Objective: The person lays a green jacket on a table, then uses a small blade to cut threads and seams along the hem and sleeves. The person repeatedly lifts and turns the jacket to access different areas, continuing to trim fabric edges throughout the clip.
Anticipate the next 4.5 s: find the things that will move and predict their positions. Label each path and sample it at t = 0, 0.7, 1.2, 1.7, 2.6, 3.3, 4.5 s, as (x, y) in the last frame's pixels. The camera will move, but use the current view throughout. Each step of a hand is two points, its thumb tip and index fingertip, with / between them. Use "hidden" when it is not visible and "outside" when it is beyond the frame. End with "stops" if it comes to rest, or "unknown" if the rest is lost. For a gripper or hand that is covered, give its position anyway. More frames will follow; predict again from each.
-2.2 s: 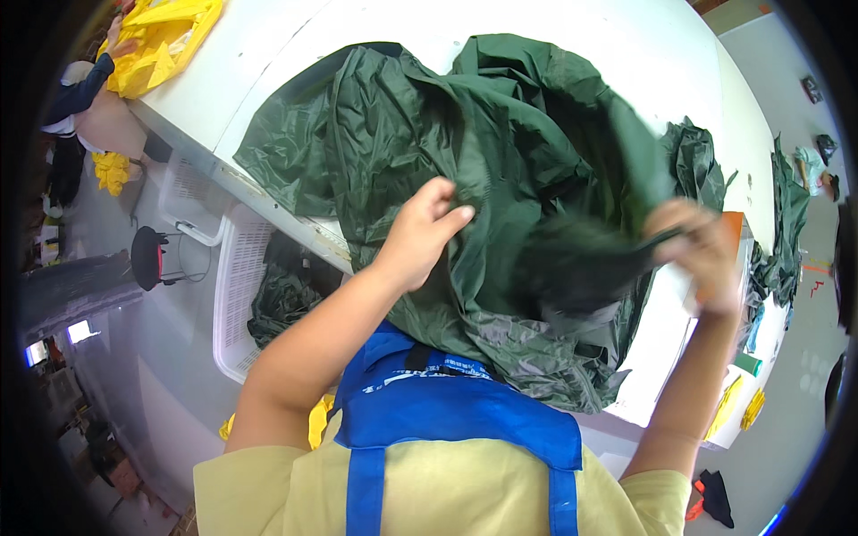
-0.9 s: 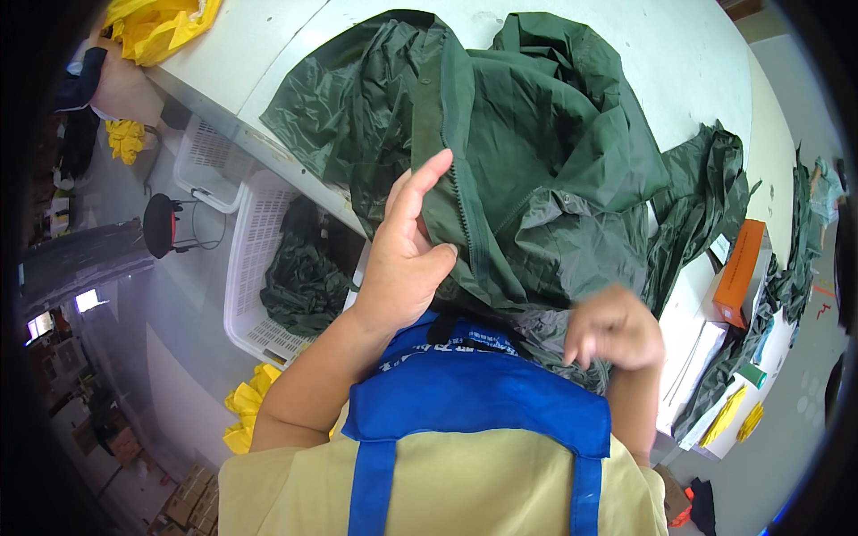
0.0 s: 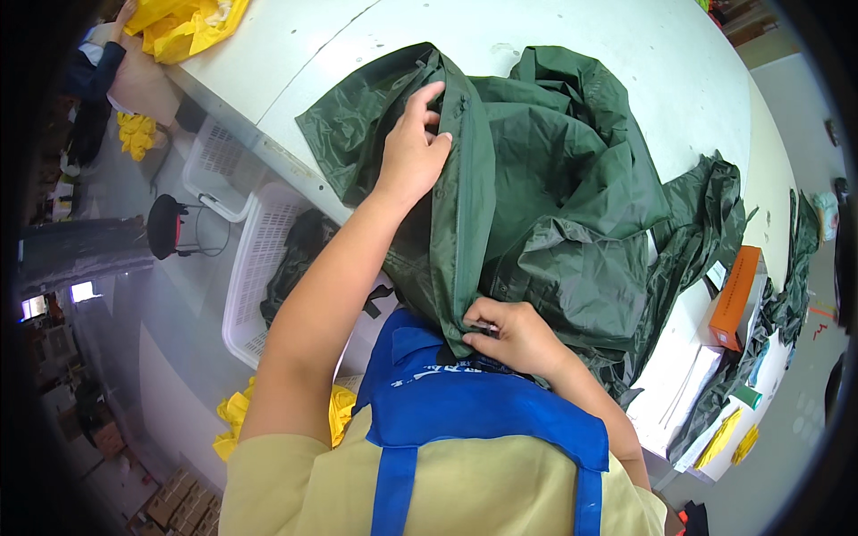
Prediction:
green rain jacket: (503, 208) (521, 187) (508, 189) (510, 197) (519, 192) (523, 196) (540, 197)
small metal thread snips: (485, 326) (542, 222) (556, 190) (568, 192) (513, 222) (560, 248) (532, 263)
left hand: (449, 139)/(439, 96) (441, 257)/(439, 209) (452, 265)/(454, 219) (459, 248)/(468, 208) (452, 257)/(460, 210) (467, 270)/(478, 242) (487, 268)/(482, 268)
right hand: (470, 340)/(474, 324) (498, 215)/(518, 189) (508, 208)/(512, 202) (560, 202)/(558, 190) (504, 232)/(516, 219) (505, 264)/(525, 224) (486, 295)/(505, 262)

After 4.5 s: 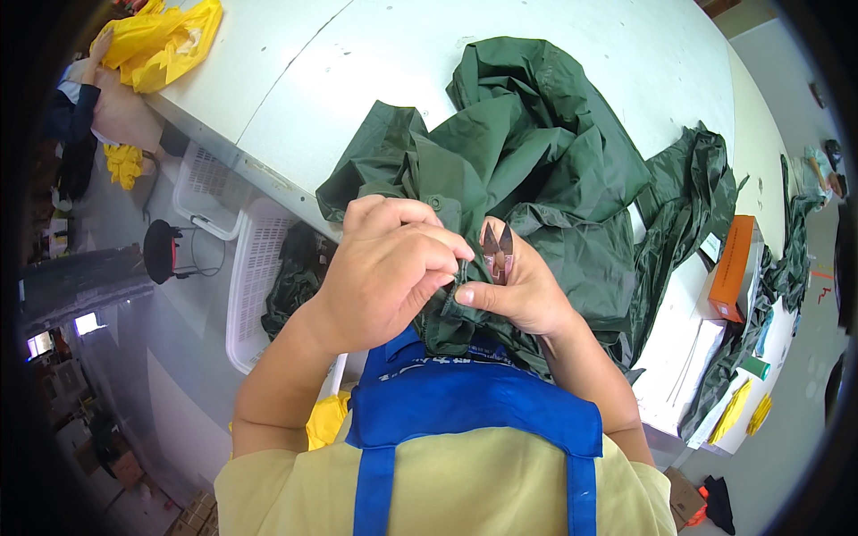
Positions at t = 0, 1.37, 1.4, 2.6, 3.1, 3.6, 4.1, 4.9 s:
green rain jacket: (496, 188) (500, 186) (500, 185) (602, 175) (548, 199) (564, 206) (547, 205) (534, 212)
small metal thread snips: (497, 255) (559, 246) (555, 246) hidden (570, 331) (652, 348) (618, 301) (481, 157)
left hand: (446, 264)/(439, 265) (508, 245)/(509, 240) (509, 246)/(511, 242) outside (374, 71)/(380, 42) (360, 131)/(381, 83) (344, 124)/(365, 77) (428, 107)/(440, 104)
right hand: (453, 291)/(471, 255) (535, 254)/(549, 242) (535, 252)/(549, 241) (769, 294)/(769, 295) (569, 328)/(585, 312) (638, 339)/(638, 329) (699, 277)/(699, 289) (455, 166)/(454, 181)

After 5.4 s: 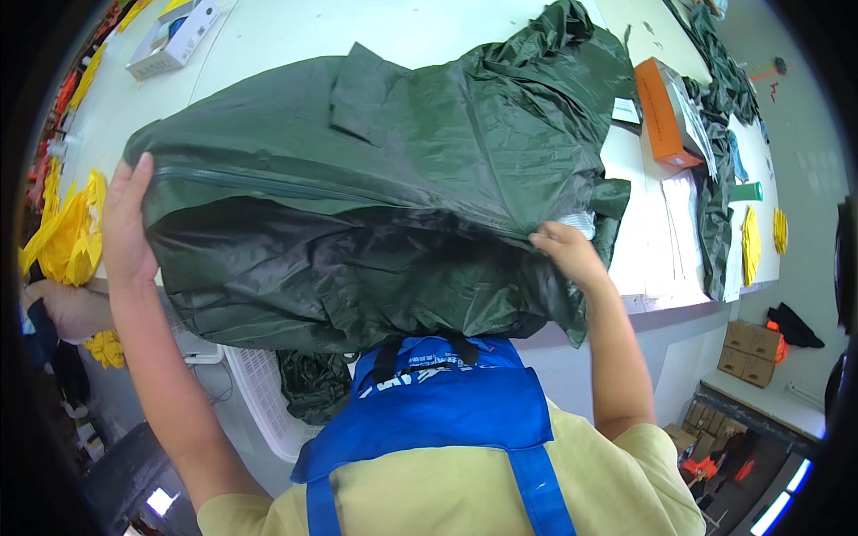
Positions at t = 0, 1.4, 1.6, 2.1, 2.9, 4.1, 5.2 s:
green rain jacket: (389, 201) (438, 199) (420, 198) (422, 211) (404, 208) (441, 192) (485, 200)
small metal thread snips: hidden (554, 228) (555, 228) (517, 228) (442, 229) hidden (303, 287)
left hand: (141, 160)/(155, 139) (453, 245)/(452, 235) (457, 244)/(452, 235) (343, 254)/(338, 245) (347, 255)/(339, 251) (298, 251)/(284, 243) (282, 301)/(274, 288)
right hand: (533, 238)/(540, 246) (551, 242)/(558, 239) (553, 243)/(559, 238) (504, 225)/(506, 217) (442, 244)/(450, 234) (309, 321)/(299, 316) (296, 305)/(303, 286)

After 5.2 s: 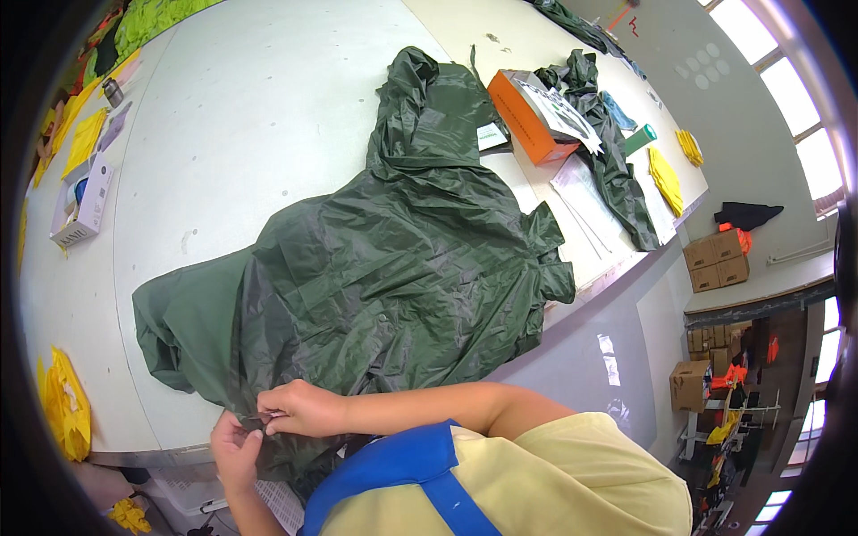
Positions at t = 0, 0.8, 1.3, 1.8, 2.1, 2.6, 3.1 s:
green rain jacket: (389, 288) (338, 312) (346, 330) (299, 330) (246, 366) (280, 250) (201, 84)
left hand: (262, 432)/(251, 423) (214, 317)/(198, 296) (184, 484)/(179, 488) (147, 359)/(153, 357) unknown
right hand: (274, 431)/(273, 415) (428, 168)/(440, 154) (582, 163)/(582, 167) (573, 164)/(574, 170) (720, 215)/(714, 209) (681, 88)/(675, 82) (710, 69)/(702, 50)

